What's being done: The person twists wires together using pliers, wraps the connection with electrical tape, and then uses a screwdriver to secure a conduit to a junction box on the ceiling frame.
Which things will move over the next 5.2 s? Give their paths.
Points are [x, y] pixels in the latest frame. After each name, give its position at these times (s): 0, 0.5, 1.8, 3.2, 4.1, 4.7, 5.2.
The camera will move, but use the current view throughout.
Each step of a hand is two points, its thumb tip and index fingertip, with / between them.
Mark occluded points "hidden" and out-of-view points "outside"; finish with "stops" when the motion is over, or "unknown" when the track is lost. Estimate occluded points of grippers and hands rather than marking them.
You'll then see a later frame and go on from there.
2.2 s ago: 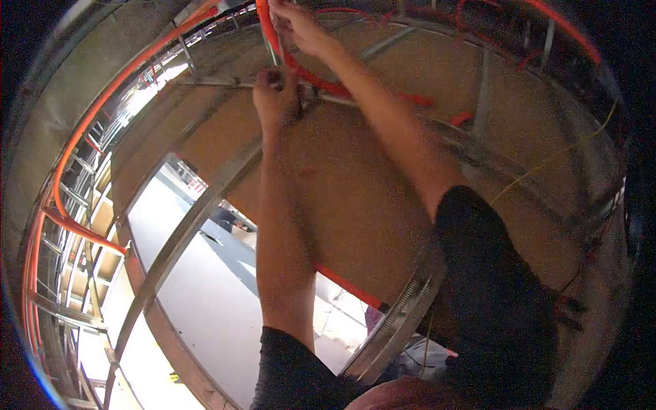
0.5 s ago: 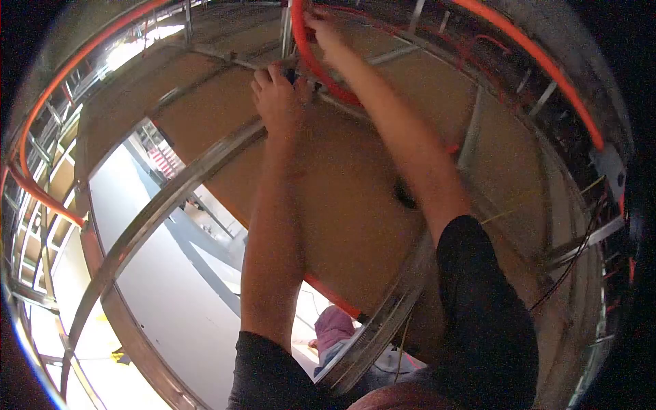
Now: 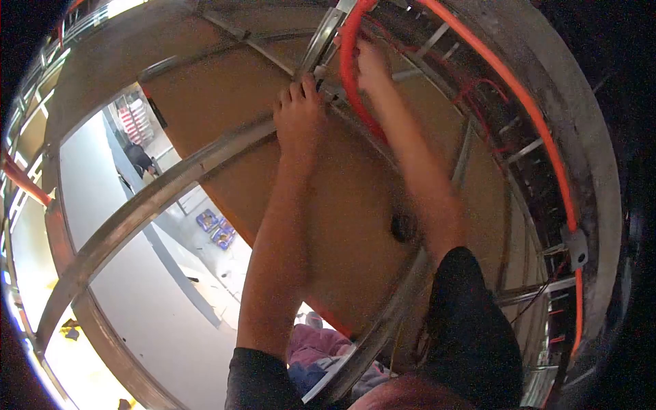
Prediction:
blue-handled screwdriver: [319, 74] [308, 78] [315, 47] [314, 52] stops
left hand: [317, 93]/[305, 77] [306, 103]/[293, 86] [311, 69]/[302, 56] [309, 75]/[301, 59] [313, 74]/[307, 57] stops
right hand: [347, 32]/[341, 27] [338, 33]/[334, 27] outside [355, 8]/outside outside outside outside

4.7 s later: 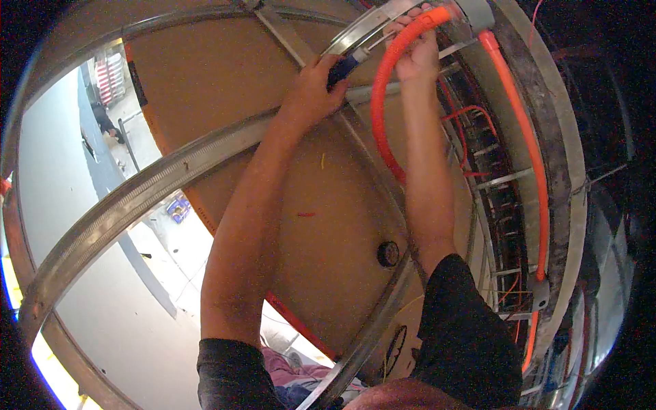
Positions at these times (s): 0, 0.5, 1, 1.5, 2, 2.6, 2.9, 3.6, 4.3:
left hand: [343, 81]/[340, 59] [344, 82]/[341, 59] [347, 86]/[343, 60] [346, 83]/[337, 63] [345, 66]/[330, 62] [350, 64]/[342, 72] [353, 70]/[348, 80] [342, 70]/[334, 80] [342, 70]/[334, 79]
right hand: [428, 14]/[417, 13] [431, 14]/[423, 13] [430, 15]/[421, 12] [427, 12]/[419, 12] [427, 15]/[418, 13] [424, 14]/[420, 18] [433, 12]/[422, 21] [477, 42]/[445, 24] [482, 35]/[456, 13]

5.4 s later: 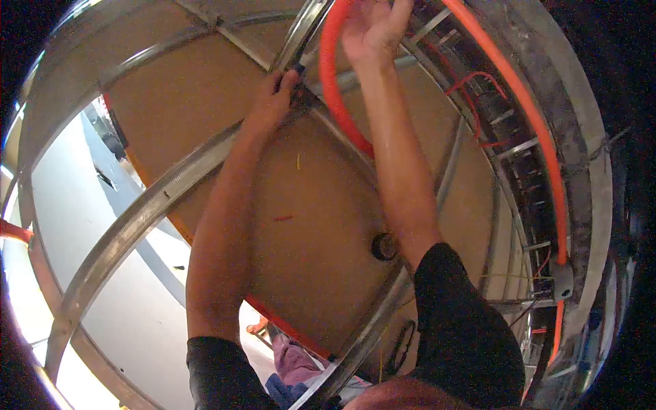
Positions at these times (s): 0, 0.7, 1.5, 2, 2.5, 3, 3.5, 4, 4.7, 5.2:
blue-handled screwdriver: [298, 71] [305, 73] [314, 67] [303, 71] [306, 72] [307, 87] [302, 87] [301, 114] [300, 157] [311, 173]
left hand: [294, 72]/[297, 80] [308, 70]/[301, 82] [310, 67]/[311, 83] [298, 69]/[302, 85] [302, 70]/[297, 85] [312, 86]/[303, 89] [315, 85]/[304, 89] [324, 86]/[314, 94] [302, 171]/[288, 142] [426, 0]/outside
right hand: outside outside outside outside outside outside outside outside outside [450, 17]/[442, 3]

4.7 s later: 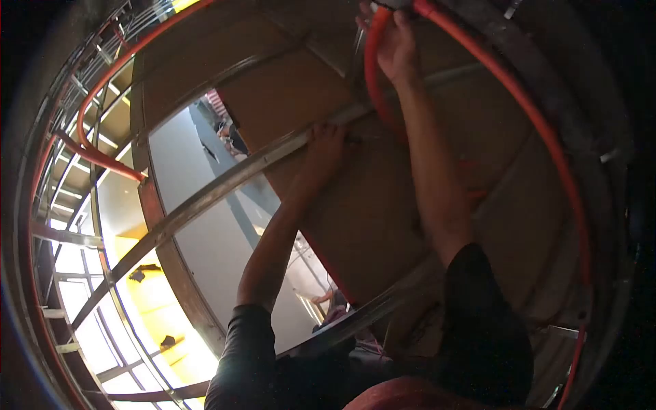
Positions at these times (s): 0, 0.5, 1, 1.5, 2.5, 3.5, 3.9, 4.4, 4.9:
left hand: [353, 148]/[345, 129] [382, 34]/[359, 15] [398, 9]/outside outside outside outside outside outside outside
right hand: [404, 10]/[384, 6] [419, 32]/[421, 18] [429, 14]/[417, 7] [424, 12]/[411, 11] [415, 9]/[406, 2] [425, 13]/[414, 12] [419, 18]/[408, 14] [422, 24]/[415, 14] [411, 20]/[409, 11]

